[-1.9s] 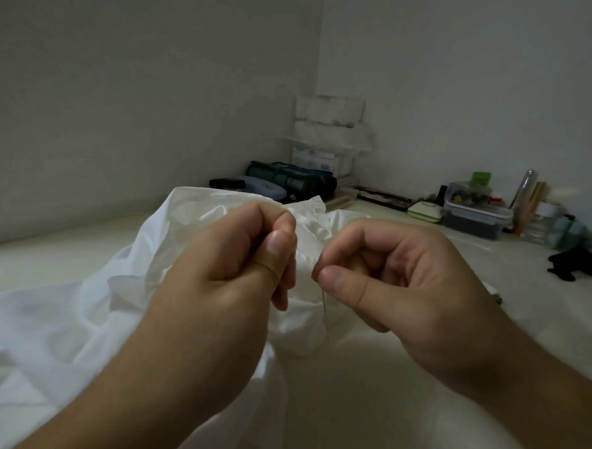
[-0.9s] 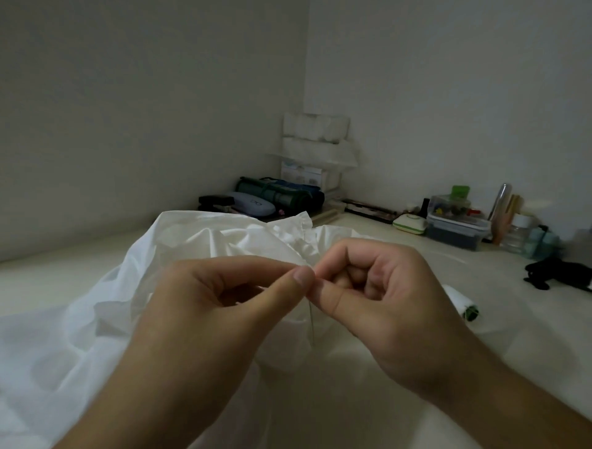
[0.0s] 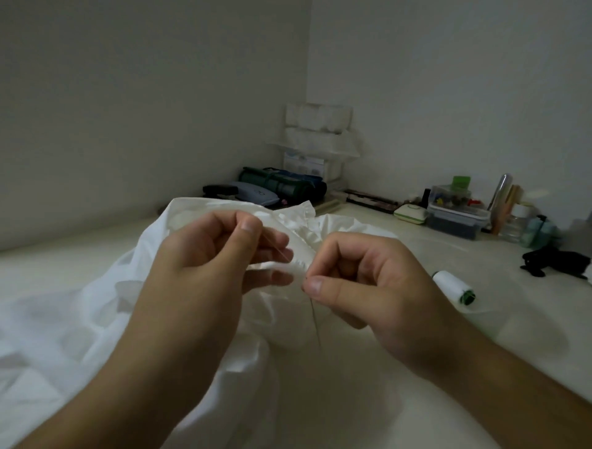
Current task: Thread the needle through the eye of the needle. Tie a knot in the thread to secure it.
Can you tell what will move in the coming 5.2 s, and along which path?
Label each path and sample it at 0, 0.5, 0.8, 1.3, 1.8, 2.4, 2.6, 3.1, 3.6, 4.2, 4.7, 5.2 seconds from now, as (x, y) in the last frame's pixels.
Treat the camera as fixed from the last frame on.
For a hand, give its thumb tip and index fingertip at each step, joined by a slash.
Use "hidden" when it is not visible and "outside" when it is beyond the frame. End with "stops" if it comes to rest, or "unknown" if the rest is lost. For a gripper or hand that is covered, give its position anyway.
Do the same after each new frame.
sewing needle: (314, 320) (345, 346) (374, 375) (381, 417) hidden hidden hidden hidden hidden hidden hidden hidden
white thread strand: (285, 261) (278, 306) (290, 322) (286, 329) (277, 325) (295, 280) (294, 290) (324, 290) (299, 294) (323, 298) (308, 301) (323, 297)
left hand: (248, 221)/(271, 240) (229, 217)/(239, 232) (227, 218)/(239, 234) (205, 210)/(220, 226) (213, 205)/(226, 219) (269, 223)/(274, 235) (267, 226)/(270, 235) (260, 229)/(268, 236) (285, 238)/(287, 241) (265, 237)/(272, 243) (299, 253)/(303, 254) (260, 239)/(264, 243)
right hand: (311, 287)/(317, 297) (307, 318)/(317, 325) (334, 343)/(342, 349) (354, 374)/(357, 380) (350, 348)/(347, 375) (296, 284)/(284, 306) (309, 284)/(304, 295) (375, 280)/(376, 302) (308, 298)/(306, 319) (369, 298)/(372, 316) (311, 310)/(311, 325) (383, 302)/(387, 320)

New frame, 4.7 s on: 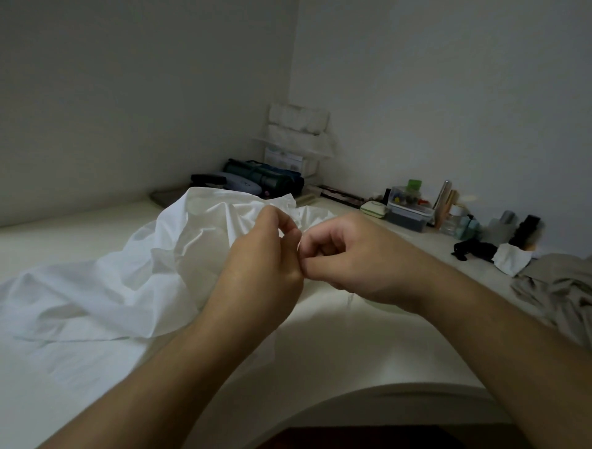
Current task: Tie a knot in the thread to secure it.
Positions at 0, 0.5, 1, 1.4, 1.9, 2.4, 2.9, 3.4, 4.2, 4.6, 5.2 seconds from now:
white thread strand: (302, 264) (312, 262) (302, 265) (312, 262) (303, 261) (295, 267) (314, 271) (315, 258) (308, 267) (316, 264) (311, 269)
left hand: (295, 231)/(298, 232) (267, 220)/(269, 224) (297, 236)/(300, 240) (269, 222)/(271, 223) (282, 217)/(292, 227) (251, 201)/(263, 207) (305, 237)/(310, 246) (264, 220)/(266, 222) (297, 235)/(303, 244) (279, 222)/(283, 227) (301, 232)/(308, 244)
right hand: (304, 269)/(305, 278) (351, 265)/(353, 275) (304, 269)/(305, 279) (352, 269)/(353, 280) (313, 272)/(317, 282) (322, 302)/(324, 310) (312, 274)/(316, 287) (366, 262)/(364, 273) (311, 274)/(312, 285) (352, 270)/(352, 282) (307, 277)/(310, 288)

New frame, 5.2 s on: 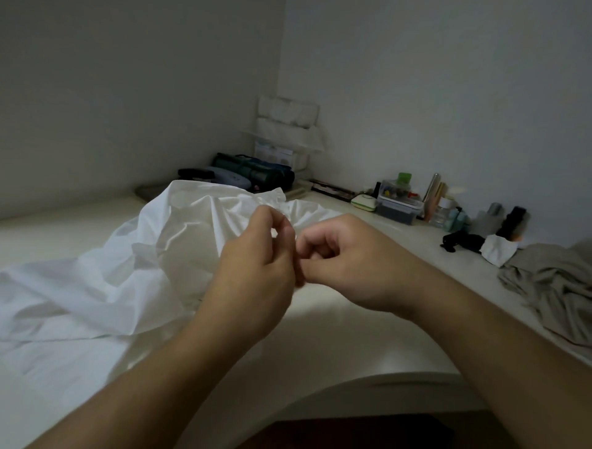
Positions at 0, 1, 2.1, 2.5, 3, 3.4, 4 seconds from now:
white thread strand: (298, 262) (308, 254) (294, 238) (296, 224) (268, 197) (259, 211) (253, 220)
left hand: (288, 224)/(295, 237) (238, 203)/(245, 207) (273, 213)/(280, 228) (271, 208)/(281, 223) (239, 202)/(248, 220) (218, 190)/(238, 201) (224, 199)/(239, 212)
right hand: (294, 270)/(296, 281) (368, 273)/(368, 286) (314, 247)/(313, 258) (316, 230)/(315, 231) (288, 191)/(291, 197) (277, 221)/(284, 225) (267, 233)/(278, 233)

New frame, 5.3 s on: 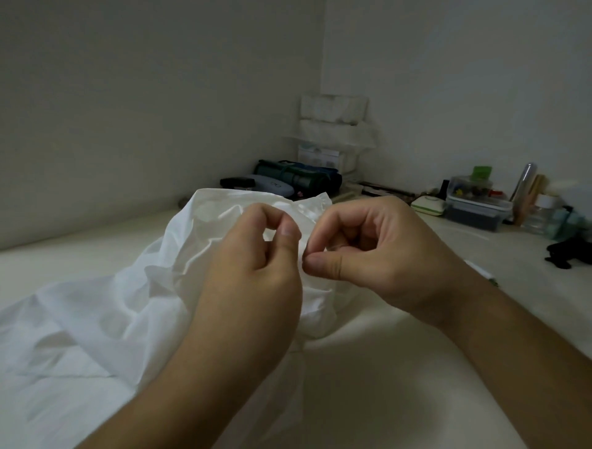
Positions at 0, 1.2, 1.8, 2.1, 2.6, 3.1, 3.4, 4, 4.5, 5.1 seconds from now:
white thread strand: (302, 248) (309, 227) (306, 238) (307, 228) (307, 222) (308, 237) (296, 233) (308, 238) (318, 229) (322, 226)
left hand: (291, 219)/(304, 242) (280, 208)/(298, 235) (291, 214)/(301, 242) (279, 209)/(294, 238) (271, 203)/(288, 230) (291, 216)/(306, 243) (264, 208)/(284, 229) (292, 222)/(305, 243) (295, 221)/(308, 240) (302, 218)/(313, 242)
right hand: (303, 266)/(312, 263) (331, 239)/(333, 240) (309, 247)/(318, 242) (321, 237)/(326, 234) (328, 229)/(334, 229) (313, 247)/(322, 244) (323, 251)/(328, 248) (310, 248)/(318, 243) (327, 239)/(337, 229) (327, 227)/(336, 206)

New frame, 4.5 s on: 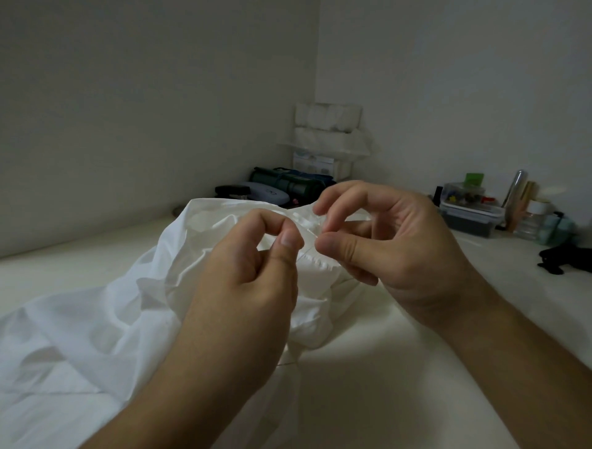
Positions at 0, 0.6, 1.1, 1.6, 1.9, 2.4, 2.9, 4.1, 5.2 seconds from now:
white thread strand: (312, 240) (315, 237) (315, 236) (318, 243) (318, 247) (313, 243) (316, 240) (309, 241) (308, 253)
left hand: (289, 232)/(302, 251) (295, 229)/(307, 253) (299, 229)/(311, 250) (310, 234)/(341, 261) (308, 242)/(325, 283) (304, 244)/(325, 286) (309, 242)/(329, 275) (295, 248)/(316, 271) (300, 258)/(317, 287)
right hand: (321, 250)/(331, 240) (321, 237)/(330, 216) (323, 237)/(323, 219) (324, 249)/(315, 225) (318, 246)/(308, 226) (322, 235)/(322, 240) (323, 233)/(322, 239) (321, 238)/(315, 241) (318, 257)/(320, 260)

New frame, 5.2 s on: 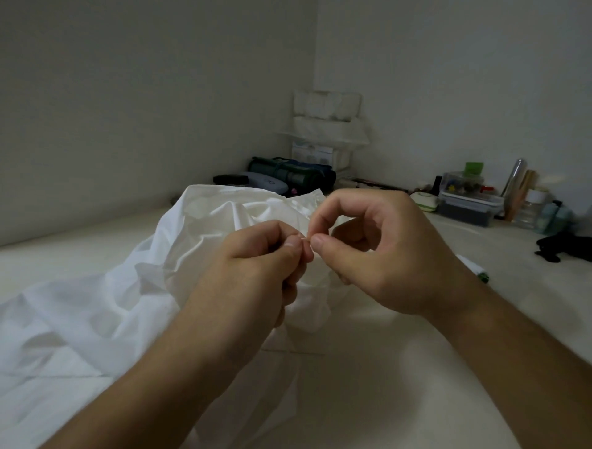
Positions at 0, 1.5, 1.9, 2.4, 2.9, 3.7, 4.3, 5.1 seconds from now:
white thread strand: (306, 238) (302, 233) (300, 240) (301, 239) (308, 240) (306, 229) (303, 232) (304, 219)
left hand: (298, 243)/(314, 270) (283, 222)/(302, 243) (291, 228)/(303, 255) (293, 234)/(308, 264) (298, 235)/(310, 258) (292, 222)/(310, 245) (289, 216)/(306, 245) (279, 211)/(300, 229)
right hand: (315, 242)/(318, 244) (314, 215)/(317, 218) (306, 241)/(311, 219) (308, 239)/(296, 240) (317, 235)/(307, 243) (314, 226)/(313, 237) (315, 234)/(314, 232) (332, 212)/(320, 220)

